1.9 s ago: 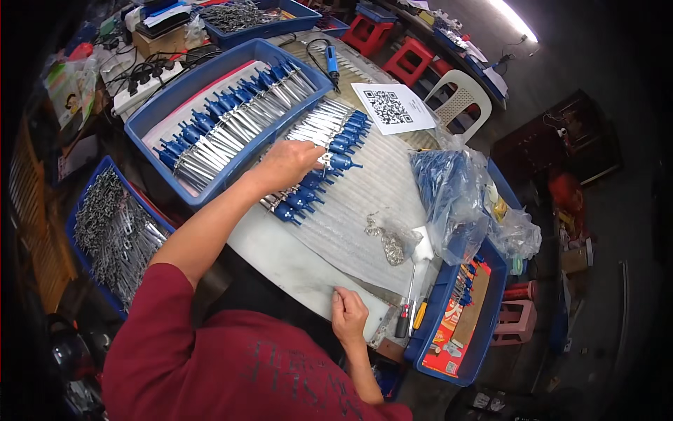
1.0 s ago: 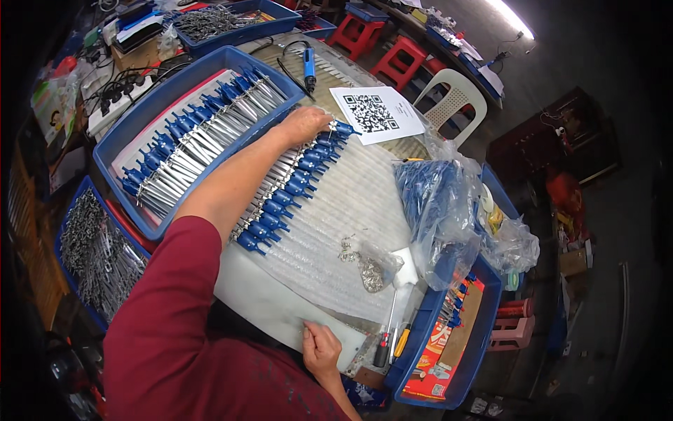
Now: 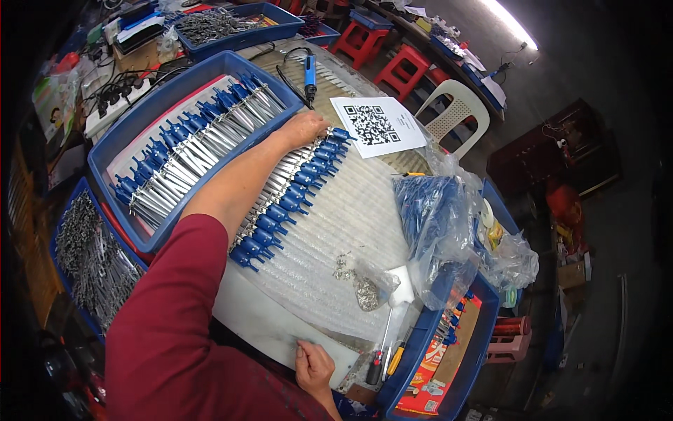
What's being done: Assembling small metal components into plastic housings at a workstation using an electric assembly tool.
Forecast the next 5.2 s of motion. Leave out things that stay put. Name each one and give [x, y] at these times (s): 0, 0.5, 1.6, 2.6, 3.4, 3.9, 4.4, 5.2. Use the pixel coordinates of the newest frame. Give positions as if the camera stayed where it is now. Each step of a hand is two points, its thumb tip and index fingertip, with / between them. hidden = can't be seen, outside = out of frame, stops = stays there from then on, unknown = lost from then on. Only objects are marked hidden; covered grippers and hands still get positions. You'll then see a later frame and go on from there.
metal compass legs with threaded cross rod: hidden hidden hidden hidden hidden hidden [96, 268] [77, 256]
left hand: [325, 135]/[321, 130] [326, 135]/[324, 130] [331, 138]/[329, 134] [85, 249]/[82, 244] [106, 265]/[100, 249] [95, 279]/[86, 261] [94, 269]/[89, 262] [65, 246]/[69, 257]
right hand: [300, 348]/[300, 343] [300, 349]/[299, 343] [304, 348]/[303, 341] [322, 336]/[322, 328] stops

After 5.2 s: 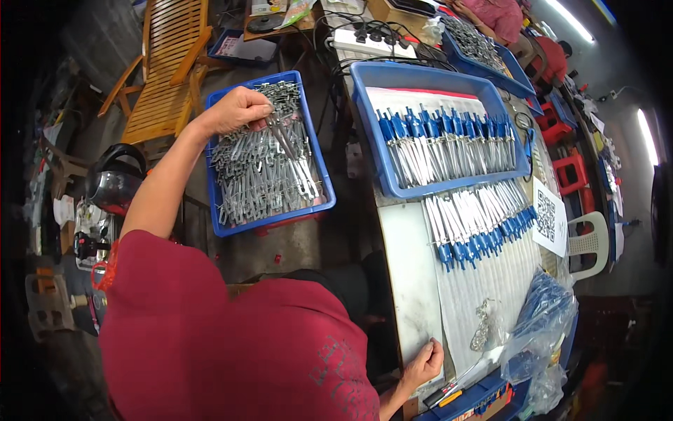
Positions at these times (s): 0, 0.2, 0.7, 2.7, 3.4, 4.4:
metal compass legs with threaded cross rod: [278, 129] [333, 188] [416, 303] [418, 328] [414, 329] [412, 332]
left hand: [271, 110]/[264, 122] [329, 152]/[327, 163] [432, 288]/[422, 295] [424, 322]/[425, 324] [421, 325]/[422, 325] [418, 328]/[417, 329]
right hand: [430, 347]/[432, 342] [429, 344]/[431, 338] [401, 319]/[395, 314] [421, 331]/[422, 325] [421, 334]/[419, 330] [417, 336]/[414, 332]

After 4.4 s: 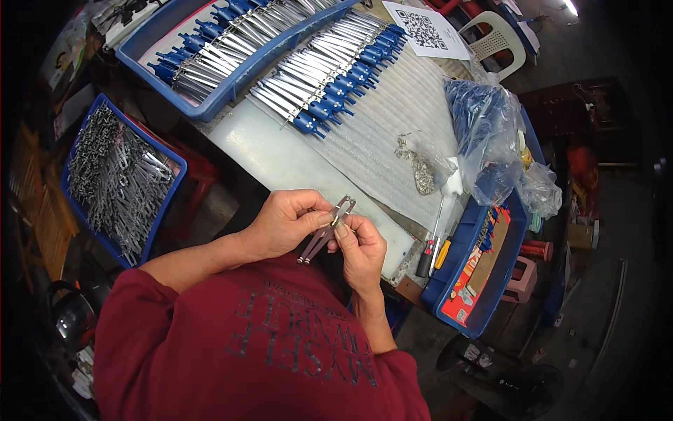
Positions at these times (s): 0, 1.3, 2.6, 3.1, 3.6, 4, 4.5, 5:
metal compass legs with threaded cross rod: [329, 226] [331, 228] [346, 212] [347, 218] [342, 220] stops
left hand: [329, 219]/[331, 219] [331, 216]/[335, 217] [337, 219]/[347, 225] [341, 226]/[344, 221] [328, 227]/[337, 211] [326, 231]/[338, 213] [324, 230]/[332, 215] [326, 226]/[336, 209]
right hand: [339, 226]/[335, 224] [344, 221]/[336, 221] [361, 213]/[353, 210] [360, 218]/[355, 207] [375, 226]/[363, 229] [366, 226]/[360, 236] [362, 225]/[357, 235] [379, 224]/[362, 234]

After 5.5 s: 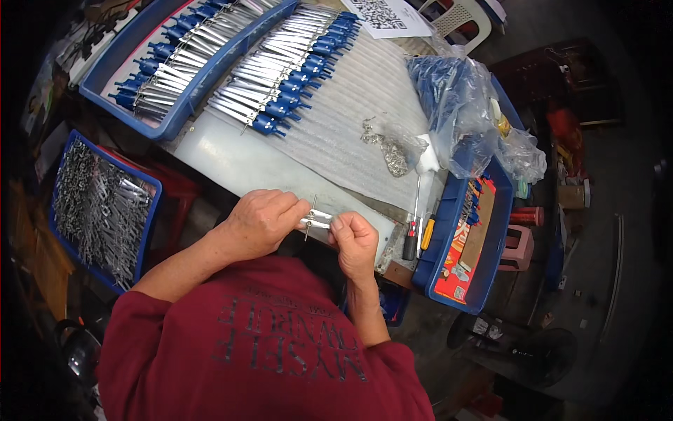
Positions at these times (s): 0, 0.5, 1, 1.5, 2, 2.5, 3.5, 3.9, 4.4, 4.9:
metal compass legs with threaded cross rod: [309, 218] [312, 216] [314, 210] [313, 189] [312, 189] [312, 191] [311, 189] [309, 189] [311, 187] [310, 197]
blue plastic compass head housing: hidden hidden hidden hidden hidden hidden [458, 138] [452, 141] [464, 145] [381, 200]
left hand: [298, 228]/[304, 210] [302, 224]/[308, 210] [305, 217]/[310, 204] [307, 196]/[307, 186] [304, 196]/[304, 187] [302, 200]/[303, 188] [304, 198]/[304, 188] [304, 197]/[303, 188] [304, 196]/[304, 186] [300, 203]/[304, 191]
right hand: [336, 218]/[332, 230] [336, 217]/[334, 228] [339, 210]/[338, 225] [384, 165]/[384, 170] [457, 133]/[456, 132] [444, 135]/[446, 139] [453, 141]/[458, 139] [448, 144]/[454, 139] [462, 149]/[471, 141] [385, 209]/[381, 192]

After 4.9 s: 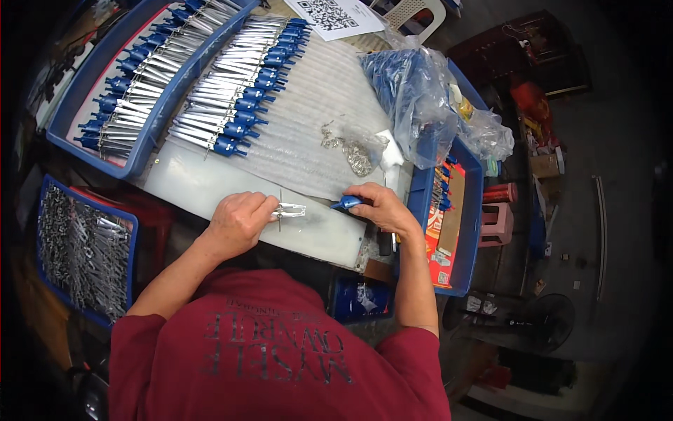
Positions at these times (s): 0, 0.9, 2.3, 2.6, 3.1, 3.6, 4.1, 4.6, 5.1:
metal compass legs with threaded cross rod: [279, 210] [275, 216] [283, 232] [286, 237] [285, 238] stops
blue plastic compass head housing: [349, 202] [341, 192] [326, 219] stops
left hand: [270, 218]/[271, 206] [266, 224]/[268, 211] [273, 240]/[275, 224] [273, 245]/[279, 229] [273, 246]/[279, 230] [273, 249]/[280, 233] stops
right hand: [354, 210]/[348, 193] [335, 196]/[347, 200] [325, 225]/[332, 212] [311, 239]/[311, 243] [308, 239]/[307, 245] [324, 240]/[314, 250] [324, 239]/[313, 251] [316, 241]/[310, 249] [312, 242]/[308, 248]

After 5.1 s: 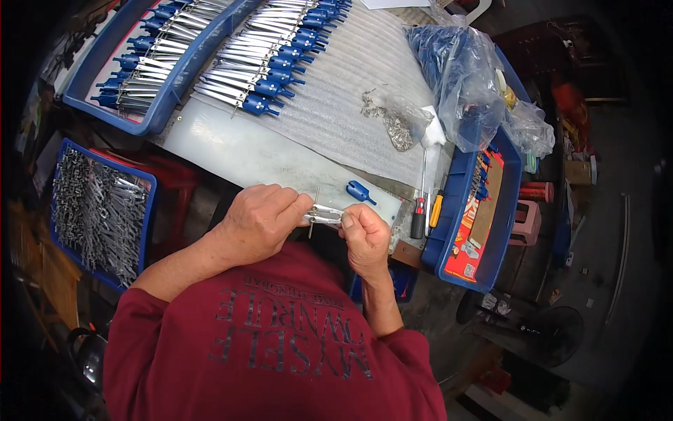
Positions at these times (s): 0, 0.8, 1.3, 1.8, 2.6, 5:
metal compass legs with threaded cross rod: [313, 214] [311, 208] [307, 204] [304, 202] [306, 217] [312, 222]
blue plastic compass head housing: [359, 192] [359, 192] [358, 192] [360, 198] [334, 222] [331, 225]
right hand: [344, 216]/[338, 222] [364, 207]/[358, 211] [360, 203]/[370, 190] [357, 207]/[367, 195] [333, 234]/[340, 214] [329, 239]/[340, 215]

